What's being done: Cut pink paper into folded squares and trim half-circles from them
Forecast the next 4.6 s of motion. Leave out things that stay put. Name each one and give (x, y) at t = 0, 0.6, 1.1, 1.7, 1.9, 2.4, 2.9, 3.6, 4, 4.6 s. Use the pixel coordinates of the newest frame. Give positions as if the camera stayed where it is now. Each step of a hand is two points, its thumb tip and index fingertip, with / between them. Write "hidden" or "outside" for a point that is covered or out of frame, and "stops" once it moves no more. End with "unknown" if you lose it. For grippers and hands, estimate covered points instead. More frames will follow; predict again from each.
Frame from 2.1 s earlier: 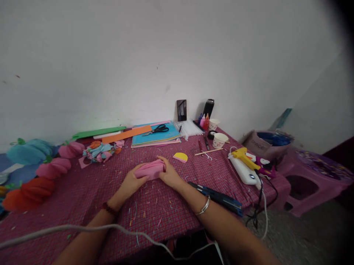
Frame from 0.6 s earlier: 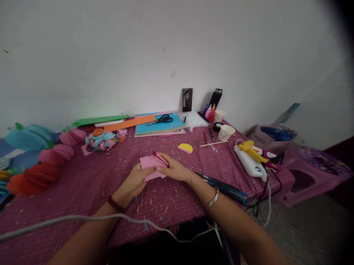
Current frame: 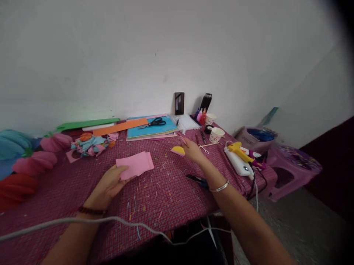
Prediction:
stack of pink paper rectangles: (135, 165) (134, 160) (136, 160) (124, 155) (122, 152) (138, 159) (122, 153) (109, 152) (111, 153) (131, 161)
folded pink paper squares: (182, 139) (159, 153) (152, 170) stops
single pink paper sheet: hidden hidden hidden (154, 150) (157, 149) (152, 157) (136, 171) (135, 171) (138, 155) hidden
left hand: (132, 167)/(129, 163) (129, 163)/(131, 157) (124, 159)/(130, 155) (115, 158)/(119, 157) (112, 156)/(117, 156) (126, 157)/(131, 152) (110, 155)/(110, 147) (104, 155)/(104, 147) (101, 155)/(105, 147) (124, 160)/(126, 154)
right hand: (180, 144)/(176, 144) (167, 159)/(160, 151) (154, 155)/(158, 159) (164, 151)/(166, 152) (167, 149)/(169, 150) (156, 153)/(156, 155) (150, 160)/(150, 158) (137, 171)/(139, 161) (142, 150)/(141, 147) (152, 150)/(152, 150)

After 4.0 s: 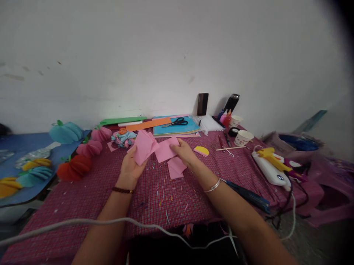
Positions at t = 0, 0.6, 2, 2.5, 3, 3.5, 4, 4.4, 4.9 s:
stack of pink paper rectangles: (144, 146) (159, 154) (161, 152) (165, 161) (168, 157) (167, 160) (164, 158) (163, 156) (165, 162)
left hand: (137, 146)/(140, 140) (153, 153)/(155, 148) (150, 148)/(153, 150) (159, 154)/(155, 145) (172, 163)/(160, 139) (165, 159)/(162, 157) (162, 156)/(159, 154) (161, 154)/(158, 157) (155, 147)/(160, 157)
right hand: (170, 145)/(168, 143) (180, 146)/(179, 146) (176, 147)/(174, 150) (172, 157)/(171, 147) (175, 155)/(173, 153) (174, 151)/(172, 153) (172, 155)/(171, 157) (173, 155)/(173, 159) (170, 158)/(172, 161)

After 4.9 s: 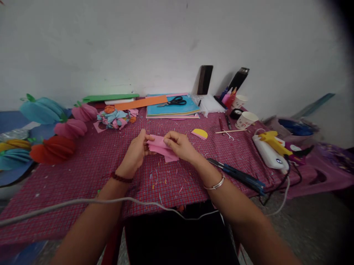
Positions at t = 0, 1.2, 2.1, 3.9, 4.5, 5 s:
stack of pink paper rectangles: (158, 145) (158, 143) (155, 140) (138, 131) hidden hidden
blue and black utility knife: (238, 174) (238, 174) (238, 174) (238, 174) (238, 174) (237, 166)
left hand: (146, 128)/(153, 139) (156, 140)/(154, 130) (161, 138)/(163, 133) (143, 133)/(143, 125) unknown
right hand: (165, 141)/(166, 144) (172, 132)/(175, 133) (167, 134)/(167, 136) (205, 125)/(203, 125) (234, 134)/(229, 133) (240, 173)/(232, 162)

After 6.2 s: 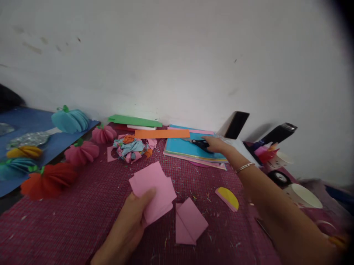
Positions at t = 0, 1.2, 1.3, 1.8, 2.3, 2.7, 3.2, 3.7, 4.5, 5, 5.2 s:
stack of pink paper rectangles: (153, 191) (156, 196) (156, 194) (156, 194) (158, 196) (158, 197) (160, 198) (161, 200) (158, 197) (155, 193) (151, 190)
black-handled scissors: (200, 144) (199, 208) (198, 208) (197, 208) (195, 208) (196, 208) (197, 207) (196, 207) (212, 190) (196, 152) (202, 155)
left hand: (158, 188)/(156, 178) (167, 198)/(162, 181) (167, 198)/(162, 181) (164, 196)/(162, 184) (165, 195)/(163, 186) (168, 200)/(164, 183) (169, 200)/(165, 181) (172, 203)/(167, 183) (166, 199)/(160, 182) (158, 190)/(158, 180) (160, 196)/(156, 176)
right hand: (208, 148)/(200, 139) (212, 232)/(203, 204) (211, 233)/(203, 205) (211, 235)/(201, 205) (209, 234)/(201, 206) (209, 233)/(201, 206) (210, 232)/(201, 205) (210, 232)/(202, 205) (220, 208)/(215, 188) (203, 157)/(200, 150) (186, 170)/(182, 156)

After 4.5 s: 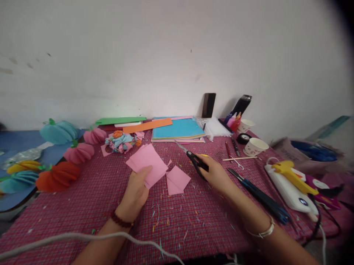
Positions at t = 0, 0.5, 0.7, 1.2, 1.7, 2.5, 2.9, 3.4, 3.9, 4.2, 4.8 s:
stack of pink paper rectangles: (148, 165) (146, 164) (141, 160) (156, 165) (154, 169) (162, 171) (164, 164) (161, 168) (162, 156) (161, 158) (143, 155)
black-handled scissors: (192, 156) (179, 133) (184, 134) stops
left hand: (153, 164)/(148, 156) (147, 161)/(147, 155) (147, 161)/(144, 151) (160, 172)/(154, 156) (154, 167)/(152, 159) (159, 170)/(159, 163) (145, 156)/(162, 157) (162, 169)/(160, 162) (152, 164)/(147, 154) (160, 167)/(153, 148) (143, 158)/(139, 153)
right hand: (198, 165)/(193, 153) (183, 135)/(180, 130) (167, 143)/(163, 135) (164, 173)/(160, 152) (161, 168)/(160, 154) (166, 169)/(166, 162) (169, 161)/(167, 153) (171, 156)/(168, 151) (171, 159)/(171, 160) (172, 159)/(169, 159) (178, 178)/(185, 177)

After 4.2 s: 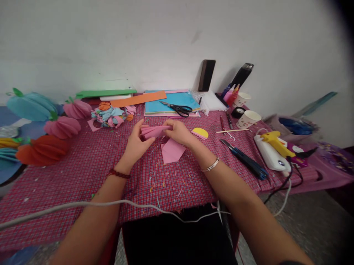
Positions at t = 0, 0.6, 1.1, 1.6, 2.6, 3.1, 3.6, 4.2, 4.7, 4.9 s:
stack of pink paper rectangles: (155, 131) (135, 128) (140, 137) stops
folded pink paper squares: (174, 149) (172, 150) (187, 131) (184, 132) (170, 135) (176, 132) (176, 136) (170, 141) (172, 133) (173, 133)
folded pink paper piece: hidden hidden hidden hidden hidden hidden hidden (187, 135) (196, 128) (196, 130)
left hand: (154, 140)/(146, 120) (135, 131)/(130, 126) (142, 130)/(136, 123) (178, 139)/(180, 139) (157, 130)/(176, 132) (165, 132)/(177, 135) (163, 134)/(176, 136) (157, 132)/(174, 139) (159, 130)/(172, 140) (172, 143)/(174, 138)
right hand: (166, 131)/(163, 132) (173, 149)/(180, 148) (188, 129)/(194, 132) (188, 137)/(191, 136) (179, 150)/(175, 150) (184, 142)/(181, 134) (181, 147)/(177, 136) (189, 132)/(190, 136) (193, 129)/(193, 128) (194, 128)/(195, 130)

